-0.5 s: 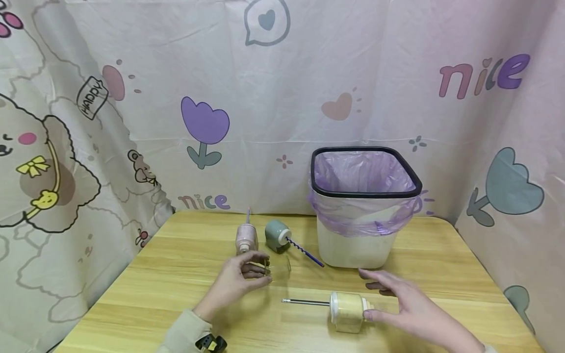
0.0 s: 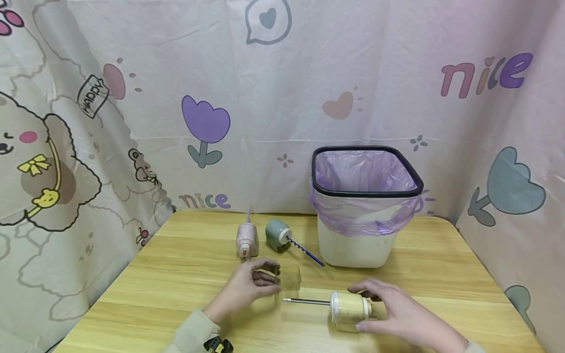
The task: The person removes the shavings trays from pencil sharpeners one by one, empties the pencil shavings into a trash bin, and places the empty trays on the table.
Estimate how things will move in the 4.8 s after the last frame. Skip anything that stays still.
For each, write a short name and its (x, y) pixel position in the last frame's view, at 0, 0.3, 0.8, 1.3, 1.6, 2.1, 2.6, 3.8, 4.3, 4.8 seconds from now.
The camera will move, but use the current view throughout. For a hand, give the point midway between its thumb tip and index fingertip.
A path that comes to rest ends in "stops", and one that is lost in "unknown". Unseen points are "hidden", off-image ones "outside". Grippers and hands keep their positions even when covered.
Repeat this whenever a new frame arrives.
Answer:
clear yellow shavings tray: (289, 277) (293, 282) (297, 292) (297, 300) stops
left hand: (274, 282) (278, 285) (282, 294) (284, 302) (285, 306) (285, 307) (283, 303) (265, 256) (263, 242) (268, 234)
right hand: (348, 309) (346, 311) (344, 309) (342, 307) (342, 307) (343, 309) (343, 304) (328, 284) (320, 281) (318, 280)

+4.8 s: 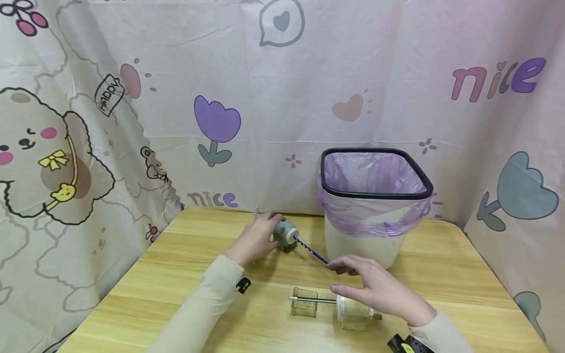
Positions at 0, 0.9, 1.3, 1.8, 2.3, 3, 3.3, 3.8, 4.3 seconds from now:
green pencil sharpener with blue pencil: (285, 234) (286, 235) (287, 235) (287, 235) (288, 241) (287, 249) (286, 252) stops
left hand: (276, 233) (279, 232) (279, 232) (281, 235) (283, 238) (281, 247) (281, 251) (280, 255) (278, 255)
right hand: (326, 280) (321, 281) (320, 281) (322, 280) (327, 279) (331, 276) (335, 275) (340, 273) (346, 269)

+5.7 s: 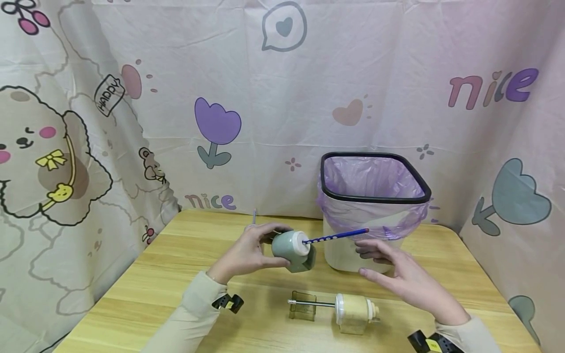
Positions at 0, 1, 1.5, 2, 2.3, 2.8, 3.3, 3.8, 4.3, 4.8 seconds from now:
green pencil sharpener with blue pencil: (293, 250) (308, 246) (312, 249) (315, 251) (316, 253) (316, 253) (316, 254) (316, 254) (310, 253) (308, 252)
clear gray shavings tray: (307, 261) (323, 260) (327, 265) hidden hidden hidden hidden (334, 266) stops
left hand: (286, 251) (302, 244) (309, 247) (314, 250) (315, 252) (315, 253) (315, 255) (314, 254) (308, 251) (307, 251)
right hand: (355, 259) (332, 265) (328, 261) (325, 262) (324, 261) (325, 264) (326, 263) (326, 263) (329, 264) (331, 263)

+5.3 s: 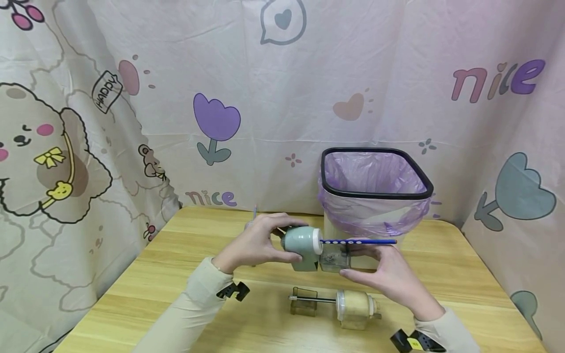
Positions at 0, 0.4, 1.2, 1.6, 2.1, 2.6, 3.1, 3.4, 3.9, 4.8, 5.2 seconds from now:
green pencil sharpener with blue pencil: (302, 247) (293, 246) (280, 252) (285, 257) (288, 259) (290, 260) stops
clear gray shavings tray: (335, 258) (341, 258) (347, 259) (351, 258) (354, 258) (356, 257) (358, 257) (358, 256) (363, 252) (388, 235) (401, 221)
left hand: (300, 245) (289, 245) (276, 252) (280, 256) (284, 257) (286, 258) (287, 260) (287, 260) (289, 240) (307, 198) (315, 190)
right hand: (340, 263) (347, 263) (351, 263) (355, 262) (358, 261) (360, 260) (362, 259) (363, 259) (369, 255) (394, 239) (409, 224)

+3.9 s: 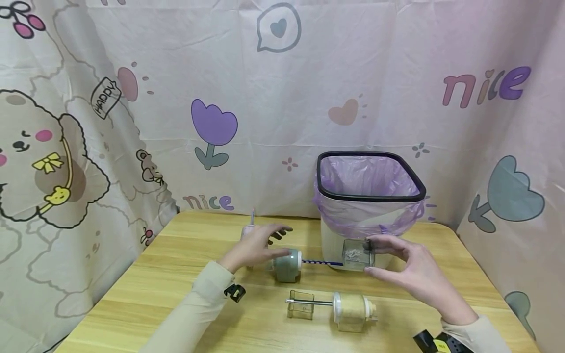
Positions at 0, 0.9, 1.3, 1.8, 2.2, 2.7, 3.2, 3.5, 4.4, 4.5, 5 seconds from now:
clear gray shavings tray: (358, 254) (381, 237) (395, 222) (406, 205) (408, 191) (402, 179) (392, 170) (386, 169) stops
left hand: (286, 242) (303, 201) (310, 193) (318, 192) stops
right hand: (364, 257) (388, 240) (402, 226) (415, 208) (417, 193) (411, 179) (396, 170) (389, 169) (383, 167) stops

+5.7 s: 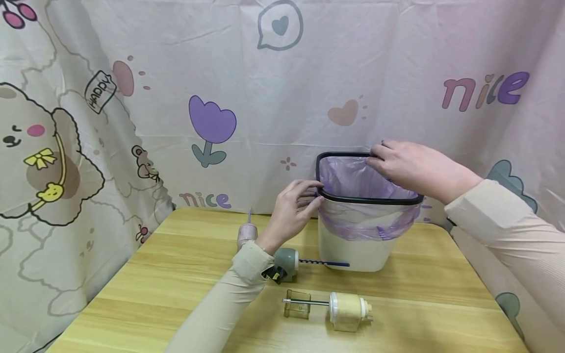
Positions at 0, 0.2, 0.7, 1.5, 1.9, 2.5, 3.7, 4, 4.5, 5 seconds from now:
clear gray shavings tray: (379, 166) (372, 164) (371, 165) (381, 171) (380, 172) (379, 178) (375, 213) (369, 224) (358, 242) (352, 259)
left hand: (319, 192) (319, 193) (319, 193) (319, 193) (319, 194) (316, 195) (306, 206) (304, 210) (302, 218) (302, 223)
right hand: (376, 160) (374, 162) (374, 165) (378, 172) (379, 172) (380, 181) (380, 218) (375, 229) (365, 245) (356, 260)

